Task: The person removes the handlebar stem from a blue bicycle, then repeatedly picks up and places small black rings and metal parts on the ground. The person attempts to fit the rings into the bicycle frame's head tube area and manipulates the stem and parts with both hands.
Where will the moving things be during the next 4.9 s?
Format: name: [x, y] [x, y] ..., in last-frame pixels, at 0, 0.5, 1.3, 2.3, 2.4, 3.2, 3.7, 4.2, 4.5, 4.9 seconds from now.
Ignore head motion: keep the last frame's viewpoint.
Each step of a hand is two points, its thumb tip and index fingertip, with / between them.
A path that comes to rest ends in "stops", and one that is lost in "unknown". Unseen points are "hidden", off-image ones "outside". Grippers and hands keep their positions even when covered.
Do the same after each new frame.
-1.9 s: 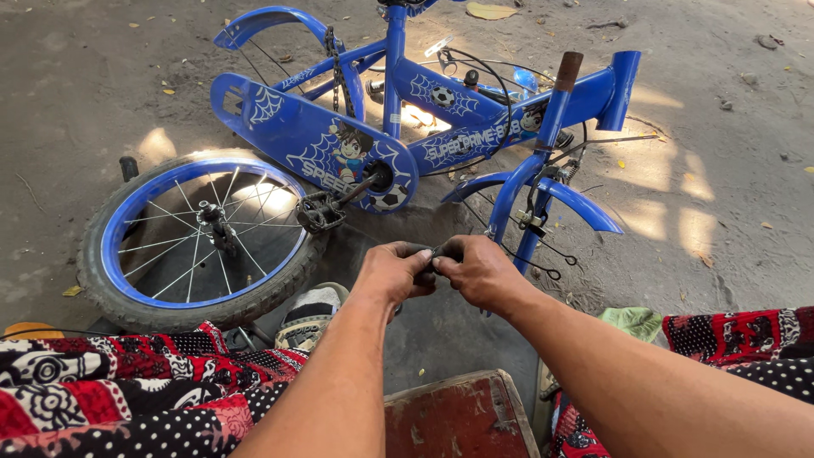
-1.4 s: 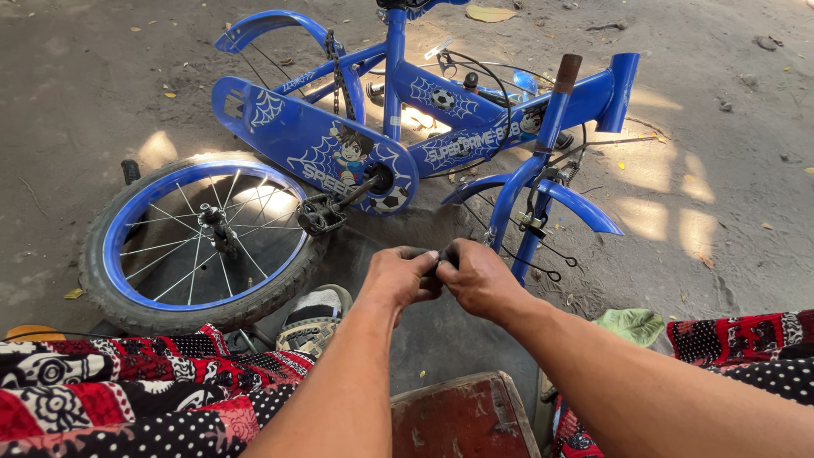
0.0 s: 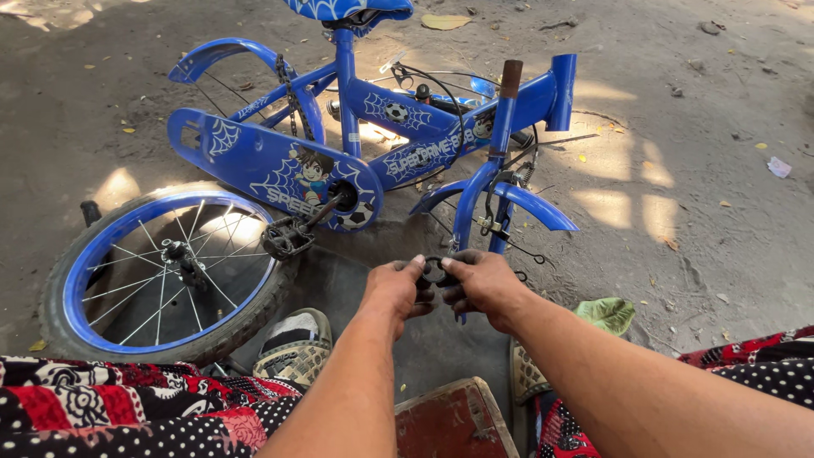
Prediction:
thin black ring: [434, 270] [432, 271] [382, 307] [338, 350] [338, 349] [344, 343] [352, 336] [340, 348] [324, 350] [317, 333]
thin black ring: [424, 284] [421, 283] hidden [347, 356] [348, 355] [353, 349] [360, 342] hidden hidden hidden
left hand: [422, 256]/[426, 271] [417, 257]/[426, 271] [368, 297]/[377, 307] [326, 349]/[336, 350] [326, 347]/[335, 350] [332, 339]/[343, 343] [339, 332]/[350, 336] [309, 357]/[316, 360] [257, 381]/[246, 381] [220, 418]/[208, 414]
right hand: [446, 261]/[443, 267] [443, 261]/[439, 266] [390, 289]/[386, 297] [355, 339]/[356, 335] [355, 339]/[356, 337] [362, 331]/[364, 329] [369, 326]/[370, 326] [352, 334]/[358, 336] [338, 339]/[341, 343] [334, 327]/[337, 332]

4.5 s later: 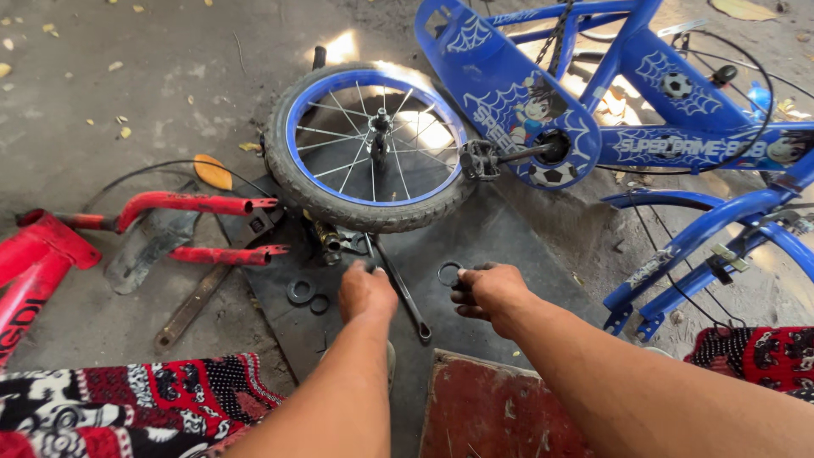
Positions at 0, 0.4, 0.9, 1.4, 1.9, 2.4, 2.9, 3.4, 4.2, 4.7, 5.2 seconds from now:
thin black ring: [450, 274] [449, 260] [476, 266] [504, 272] stops
thin black ring: hidden hidden [406, 244] [444, 255] stops
small black ring: [319, 304] [319, 304] [319, 304] [319, 304] [379, 286] [439, 269] [470, 268] [477, 259] [479, 263] [489, 285] hidden
left hand: [379, 267]/[367, 263] [340, 279]/[330, 270] [335, 273]/[324, 260] [319, 307]/[298, 287] [368, 269]/[368, 273] [430, 264]/[437, 278] [465, 257]/[466, 268] [471, 251]/[473, 261] [478, 247]/[480, 262] [492, 268]/[485, 272] [486, 263]/[464, 257]
right hand: [462, 271]/[460, 276] [459, 260]/[458, 265] [409, 237]/[407, 230] [411, 279]/[413, 275] [409, 278]/[409, 275] [446, 263]/[445, 265] [476, 262]/[481, 274] [493, 259]/[493, 263] [513, 264]/[505, 278] [518, 281]/[508, 291] [508, 280]/[502, 281]

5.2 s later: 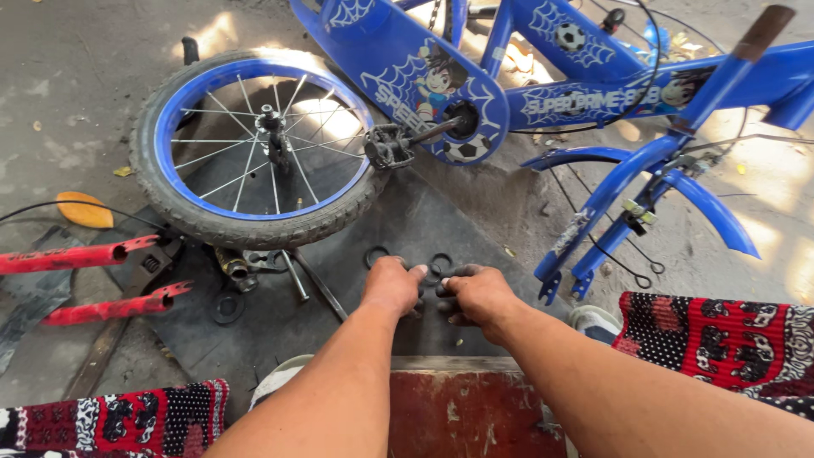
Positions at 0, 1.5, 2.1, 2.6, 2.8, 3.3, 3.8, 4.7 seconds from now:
metal headset cup ring: hidden hidden hidden [265, 268] [332, 242] [464, 231] [569, 220] [745, 97]
short metal stem tube: [234, 266] [196, 255] [216, 249] [216, 249] [216, 249] [216, 249] [216, 249] hidden
left hand: [423, 265]/[400, 261] [245, 264]/[224, 243] [229, 293]/[226, 286] [264, 264]/[259, 267] [316, 247]/[323, 245] [451, 230]/[457, 229] [566, 199]/[562, 196] [724, 81]/[727, 82]
right hand: [447, 281]/[441, 282] [286, 270]/[285, 248] [285, 302]/[291, 283] [327, 280]/[326, 268] [354, 258]/[353, 254] [488, 232]/[478, 240] [600, 213]/[585, 219] [751, 102]/[759, 86]

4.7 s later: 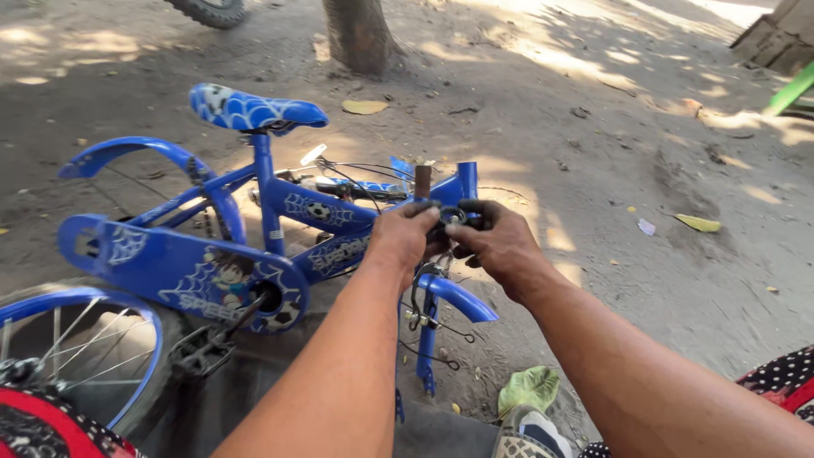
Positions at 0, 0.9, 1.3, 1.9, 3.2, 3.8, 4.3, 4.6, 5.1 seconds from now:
metal headset cup ring: [450, 219] [478, 152] [478, 157] [478, 158] [480, 157] [480, 158] [479, 161] [481, 160] [488, 139]
left hand: [435, 210]/[441, 207] [466, 151]/[472, 142] [465, 155]/[472, 151] [465, 156]/[471, 152] [462, 156]/[471, 154] [460, 158]/[470, 154] [461, 159]/[471, 156] [462, 160]/[469, 158] [455, 141]/[461, 130]
right hand: [447, 228]/[454, 210] [488, 152]/[486, 155] [485, 158]/[484, 159] [493, 155]/[485, 154] [494, 155]/[484, 157] [498, 158]/[485, 159] [483, 161]/[482, 161] [484, 161]/[482, 160] [490, 141]/[493, 137]

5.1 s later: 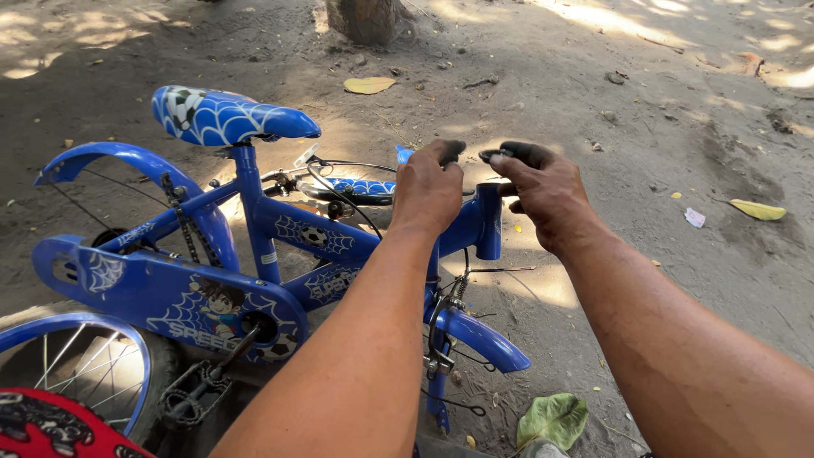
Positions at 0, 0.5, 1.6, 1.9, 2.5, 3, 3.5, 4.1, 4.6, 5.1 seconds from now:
blue front fork with fender: [440, 317] [440, 317] [440, 317] [440, 317] [440, 317] [440, 317] [440, 317] [440, 317] [427, 311] [422, 309]
metal headset cup ring: [493, 155] [469, 201] [441, 172] [413, 199] hidden hidden hidden hidden hidden [378, 282]
left hand: [452, 160]/[459, 143] [453, 173]/[444, 197] [426, 167]/[421, 164] [402, 198]/[404, 189] [330, 281]/[335, 282] [309, 349]/[310, 342] [320, 296]/[320, 299] [324, 265]/[325, 271] [349, 287]/[344, 298] [343, 279]/[334, 273]
right hand: [495, 160]/[499, 150] [470, 211]/[472, 187] [439, 185]/[447, 169] [415, 213]/[425, 189] [410, 255]/[404, 253] [350, 410]/[349, 388] [348, 328]/[341, 331] [358, 283]/[355, 293] [419, 278]/[424, 297] [419, 285]/[438, 258]

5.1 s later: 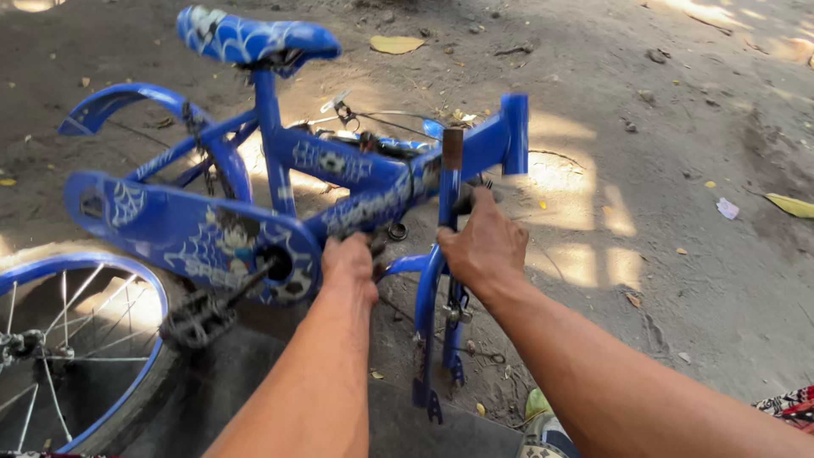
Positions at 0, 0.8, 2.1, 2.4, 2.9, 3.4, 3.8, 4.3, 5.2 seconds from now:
blue child's bicycle frame: [312, 214] [315, 167] [332, 172] [329, 172] [326, 179] [311, 210] [315, 221] stops
blue front fork with fender: [443, 254] [470, 251] [482, 239] stops
metal headset cup ring: [397, 232] [397, 232] hidden hidden hidden [414, 248] [408, 273] [370, 353] [345, 415]
left hand: [363, 233]/[353, 228] [379, 202]/[352, 187] [387, 231]/[368, 186] [387, 232]/[367, 188] [387, 245]/[363, 197] [374, 264]/[348, 221] [376, 256]/[362, 249] [361, 341]/[353, 340] outside
right hand: [440, 234]/[458, 209] [470, 245]/[481, 243] [412, 254]/[416, 251] [414, 250]/[426, 246] [433, 207]/[429, 212] [418, 235]/[415, 241] [427, 267]/[417, 276] [382, 326]/[371, 341] [362, 384]/[361, 402]

